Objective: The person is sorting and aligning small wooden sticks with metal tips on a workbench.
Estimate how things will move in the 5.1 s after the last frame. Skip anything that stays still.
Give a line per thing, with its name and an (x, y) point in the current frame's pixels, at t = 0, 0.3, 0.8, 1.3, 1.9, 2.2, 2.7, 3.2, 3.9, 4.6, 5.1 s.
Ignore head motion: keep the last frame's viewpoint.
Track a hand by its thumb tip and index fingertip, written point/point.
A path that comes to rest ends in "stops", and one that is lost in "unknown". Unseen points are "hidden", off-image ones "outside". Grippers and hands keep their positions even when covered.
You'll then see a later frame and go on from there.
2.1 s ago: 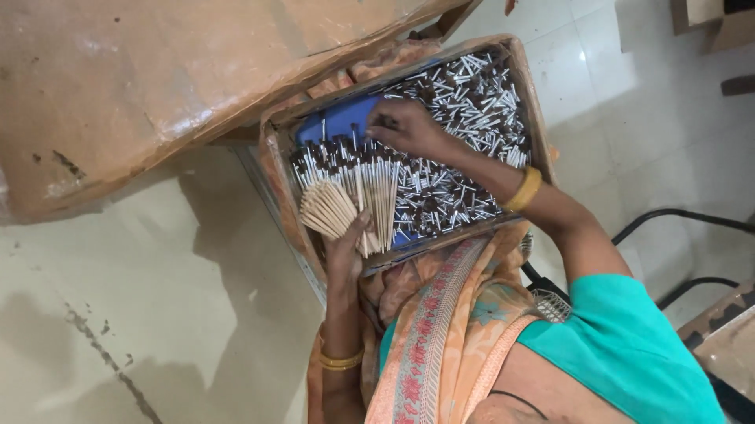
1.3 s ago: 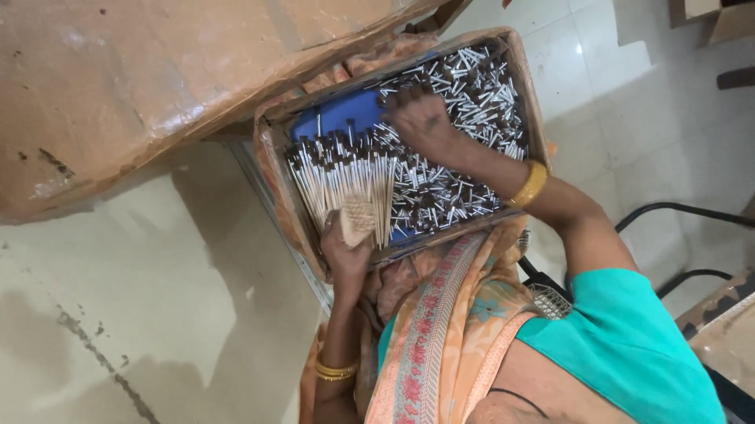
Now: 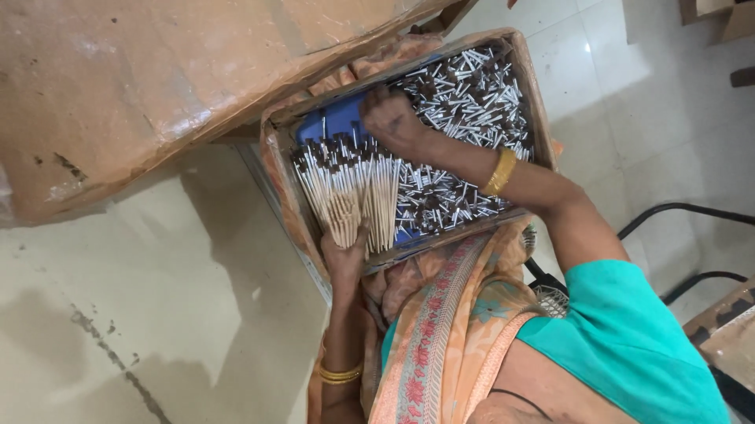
bundle of wooden sticks: (343, 220) (331, 211) (358, 208) (340, 222) (346, 205) (387, 224) (341, 225) (345, 203) (342, 222) (368, 214) (337, 221)
left hand: (366, 224)/(362, 221) (364, 214)/(350, 197) (388, 205)/(378, 200) (367, 225)/(351, 221) (382, 208)/(376, 201) (389, 218)/(379, 212) (369, 227)/(363, 218) (382, 209)/(379, 203) (367, 225)/(362, 221) (386, 212)/(382, 204) (365, 224)/(357, 216)
right hand: (376, 131)/(375, 128) (379, 113)/(376, 106) (391, 161)/(393, 165) (387, 127)/(373, 118) (390, 154)/(392, 156) (391, 162)/(393, 166) (380, 113)/(378, 108) (391, 150)/(391, 154) (392, 112)/(384, 106) (394, 161)/(395, 166) (397, 117)/(386, 110)

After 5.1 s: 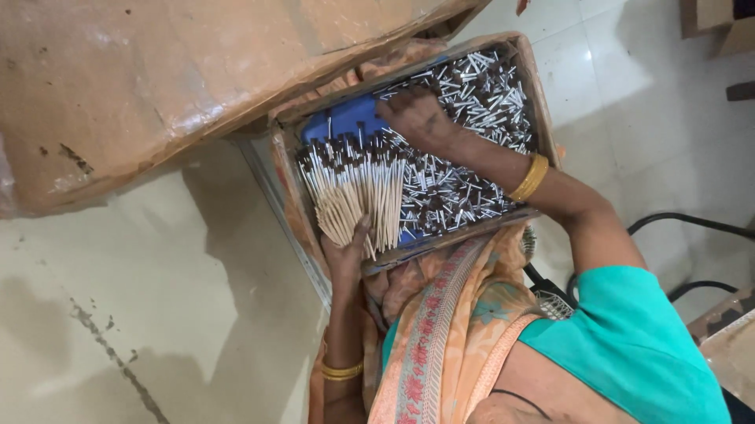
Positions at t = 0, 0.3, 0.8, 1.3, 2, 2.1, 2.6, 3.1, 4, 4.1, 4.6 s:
bundle of wooden sticks: (339, 217) (341, 199) (360, 202) (342, 214) (349, 200) (350, 199) (356, 219) (341, 196) (343, 216) (340, 211) (355, 201)
metal brush tip: hidden (391, 127) (395, 170) hidden hidden hidden hidden hidden hidden hidden hidden
left hand: (366, 220)/(358, 212) (376, 206)/(375, 202) (388, 200)/(380, 193) (364, 218)/(361, 211) (384, 207)/(382, 201) (383, 207)/(383, 201) (377, 218)/(367, 210) (373, 202)/(376, 201) (367, 219)/(358, 212) (372, 213)/(364, 197) (388, 202)/(368, 195)
right hand: (400, 115)/(389, 107) (396, 127)/(400, 125) (396, 155)/(396, 160) (392, 115)/(388, 102) (407, 140)/(404, 143) (408, 142)/(406, 145) (394, 110)/(394, 109) (392, 131)/(389, 130) (384, 118)/(377, 103) (386, 123)/(386, 114) (399, 152)/(399, 157)

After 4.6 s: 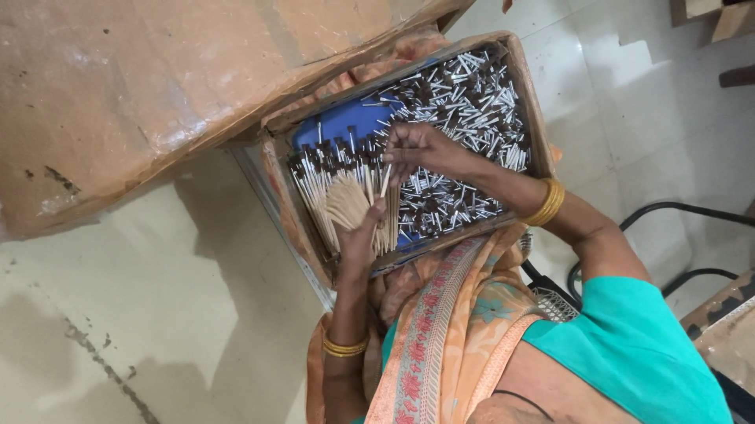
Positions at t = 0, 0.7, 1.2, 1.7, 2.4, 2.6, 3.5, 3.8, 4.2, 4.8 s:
bundle of wooden sticks: (348, 205) (328, 213) (343, 206) (340, 222) (348, 203) (386, 215) (343, 204) (376, 225) (330, 216) (382, 221)
metal brush tip: hidden (366, 140) (392, 166) hidden hidden hidden hidden hidden hidden hidden
left hand: (381, 204)/(361, 198) (365, 214)/(361, 206) (380, 208)/(377, 203) (363, 226)/(359, 222) (380, 202)/(370, 190) (387, 212)/(379, 204) (376, 205)/(350, 193) (377, 223)/(365, 210) (360, 216)/(345, 204) (382, 214)/(373, 204)
right hand: (389, 154)/(389, 160) (373, 133)/(374, 133) (393, 150)/(392, 154) (377, 117)/(380, 106) (387, 152)/(389, 154) (384, 157)/(390, 163) (383, 157)/(384, 162) (392, 144)/(390, 141) (374, 122)/(377, 115) (377, 160)/(380, 166)

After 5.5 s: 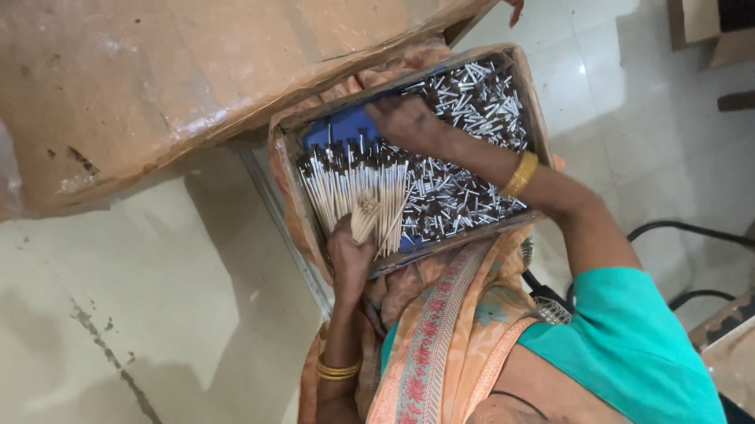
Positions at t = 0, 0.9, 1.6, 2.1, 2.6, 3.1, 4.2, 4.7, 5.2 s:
bundle of wooden sticks: (365, 219) (390, 222) (344, 204) (375, 219) (338, 210) (373, 214) (352, 200) (365, 219) (340, 207)
left hand: (364, 232)/(361, 215) (392, 215)/(383, 208) (375, 209)/(378, 201) (379, 223)/(369, 213) (368, 213)/(366, 207) (387, 212)/(382, 203) (381, 205)/(387, 206) (367, 224)/(364, 211) (372, 209)/(371, 205)
right hand: (381, 121)/(382, 116) (390, 165)/(392, 170) (395, 142)/(391, 142) (393, 149)/(387, 149) (382, 132)/(383, 133) (394, 160)/(394, 165) (401, 140)/(398, 144) (374, 149)/(381, 139) (386, 144)/(384, 145)

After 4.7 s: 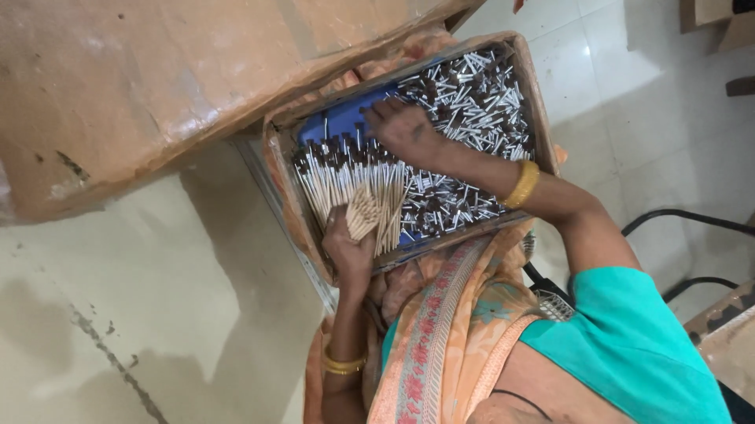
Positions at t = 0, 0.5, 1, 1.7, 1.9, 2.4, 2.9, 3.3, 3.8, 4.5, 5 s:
bundle of wooden sticks: (362, 214) (337, 203) (375, 214) (339, 205) (340, 205) (352, 222) (336, 205) (337, 208) (349, 230) (339, 207) (337, 207)
left hand: (364, 220)/(361, 206) (369, 205)/(368, 200) (375, 213)/(370, 203) (373, 210)/(374, 207) (376, 210)/(372, 203) (365, 224)/(361, 216) (367, 207)/(370, 198) (370, 210)/(373, 200) (365, 226)/(358, 218) (377, 209)/(379, 196) (374, 212)/(375, 203)
right hand: (371, 143)/(377, 132) (383, 138)/(381, 140) (375, 154)/(381, 160) (385, 140)/(384, 144) (387, 149)/(388, 151) (386, 117)/(386, 105) (388, 138)/(385, 142) (394, 139)/(392, 142) (396, 126)/(398, 120) (390, 141)/(387, 145) (391, 150)/(393, 154)

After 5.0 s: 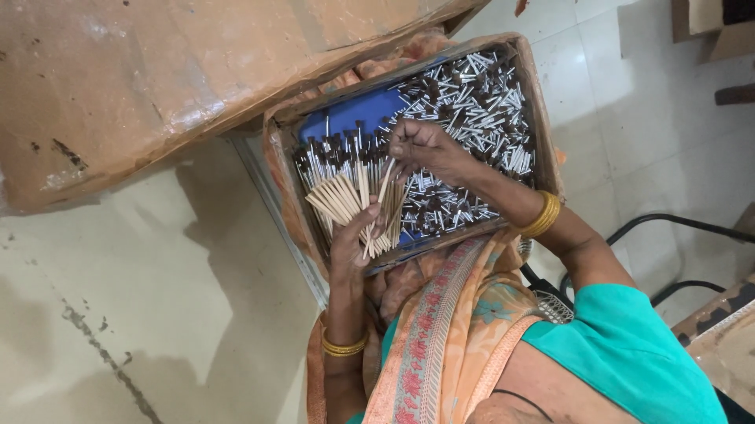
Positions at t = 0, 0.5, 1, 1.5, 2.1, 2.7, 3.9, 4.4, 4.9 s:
bundle of wooden sticks: (339, 203) (373, 217) (335, 221) (350, 197) (347, 225) (348, 204) (332, 208) (353, 203) (343, 220)
left hand: (375, 208)/(376, 199) (378, 220)/(369, 203) (360, 216)/(357, 214) (380, 204)/(383, 200) (364, 226)/(360, 218) (378, 203)/(378, 195) (361, 210)/(360, 206) (383, 203)/(372, 194) (362, 223)/(361, 216)
right hand: (394, 146)/(396, 150) (403, 159)/(411, 152) (400, 108)/(387, 96) (403, 147)/(400, 147) (401, 126)/(379, 117) (394, 151)/(395, 153) (380, 125)/(380, 119) (389, 163)/(390, 165) (384, 116)/(380, 110)

